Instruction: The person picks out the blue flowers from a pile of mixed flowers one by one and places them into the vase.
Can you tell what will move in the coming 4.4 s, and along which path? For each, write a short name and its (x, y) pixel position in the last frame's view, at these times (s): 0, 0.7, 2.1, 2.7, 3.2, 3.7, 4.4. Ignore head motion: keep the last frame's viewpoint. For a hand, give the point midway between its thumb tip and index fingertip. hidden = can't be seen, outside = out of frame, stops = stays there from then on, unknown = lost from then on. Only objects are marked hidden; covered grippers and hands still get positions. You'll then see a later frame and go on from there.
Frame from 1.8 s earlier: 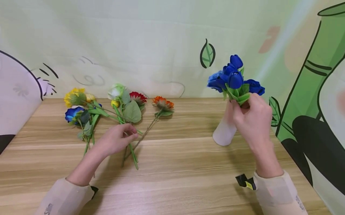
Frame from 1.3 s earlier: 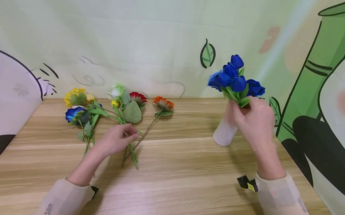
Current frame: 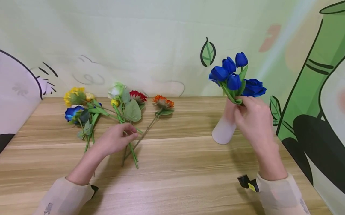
blue tulip: (234, 89) (227, 81) stops
blue rose: (80, 122) (80, 122) (80, 122) (80, 122) (80, 122) (80, 122) (78, 116)
left hand: (139, 132) (138, 132) (137, 133) (135, 131) (121, 126) (111, 127) (94, 129)
right hand: (230, 103) (222, 98) (193, 123) (192, 128) (193, 130) stops

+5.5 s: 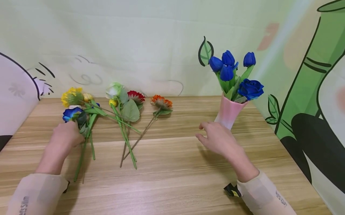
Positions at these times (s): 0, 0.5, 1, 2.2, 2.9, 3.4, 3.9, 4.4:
blue rose: (79, 121) (83, 117) (87, 113) (112, 103) (128, 99) (142, 100) (151, 103) (156, 106)
right hand: (194, 130) (195, 130) (194, 130) (189, 129) (181, 131) (173, 131) (164, 135) (158, 134)

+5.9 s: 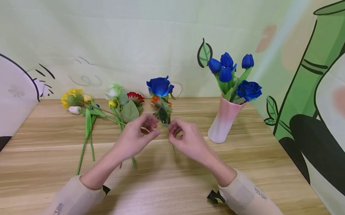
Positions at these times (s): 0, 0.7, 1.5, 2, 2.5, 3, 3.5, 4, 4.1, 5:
blue rose: (164, 107) (177, 101) (179, 101) (171, 104) (161, 117) (164, 120) (187, 91) (212, 69) (215, 69) (222, 71)
left hand: (158, 126) (148, 130) (143, 133) (140, 133) stops
right hand: (167, 132) (180, 124) (186, 119) (188, 116) (188, 113) (192, 110) (202, 98) (213, 89) (215, 89) (219, 96)

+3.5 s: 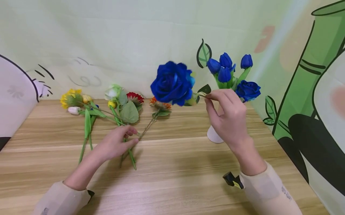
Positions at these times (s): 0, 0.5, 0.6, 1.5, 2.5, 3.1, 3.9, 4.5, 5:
blue rose: (186, 91) (211, 69) (214, 69) (221, 72) (230, 70) (232, 77) (231, 79) stops
right hand: (202, 98) (213, 89) (214, 89) (219, 96) (222, 91) (224, 97) (228, 98) (228, 91) (226, 89)

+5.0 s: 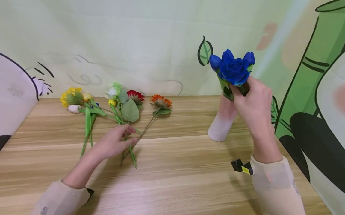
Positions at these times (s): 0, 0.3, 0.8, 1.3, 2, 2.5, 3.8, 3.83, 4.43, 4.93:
blue rose: (235, 79) (235, 79) (238, 79) (234, 79) (236, 86) (237, 88) stops
left hand: (138, 133) (138, 133) (138, 133) (137, 134) (136, 133) (134, 132) (133, 132) (133, 132) (125, 129) (108, 126)
right hand: (227, 87) (230, 90) (232, 74) (225, 78) (225, 85) (224, 86) (186, 124) stops

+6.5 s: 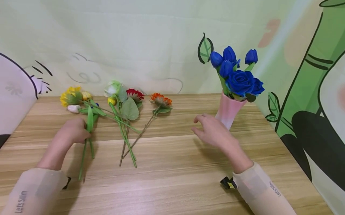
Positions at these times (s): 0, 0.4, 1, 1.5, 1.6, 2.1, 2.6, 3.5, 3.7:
blue tulip: (91, 122) (93, 119) (100, 115) (108, 113) (109, 112) (120, 115) (129, 118) (149, 125) (154, 127)
yellow sunflower: (73, 97) (74, 101) (74, 105) (75, 107) (75, 107) (76, 108) (77, 112) (64, 128) (64, 128)
white tulip: (76, 109) (81, 110) hidden hidden hidden (85, 117) (88, 118) (82, 128) (82, 128)
left hand: (92, 134) (96, 127) (104, 121) (112, 119) (114, 118) (123, 122) (132, 122) (147, 131) (151, 134)

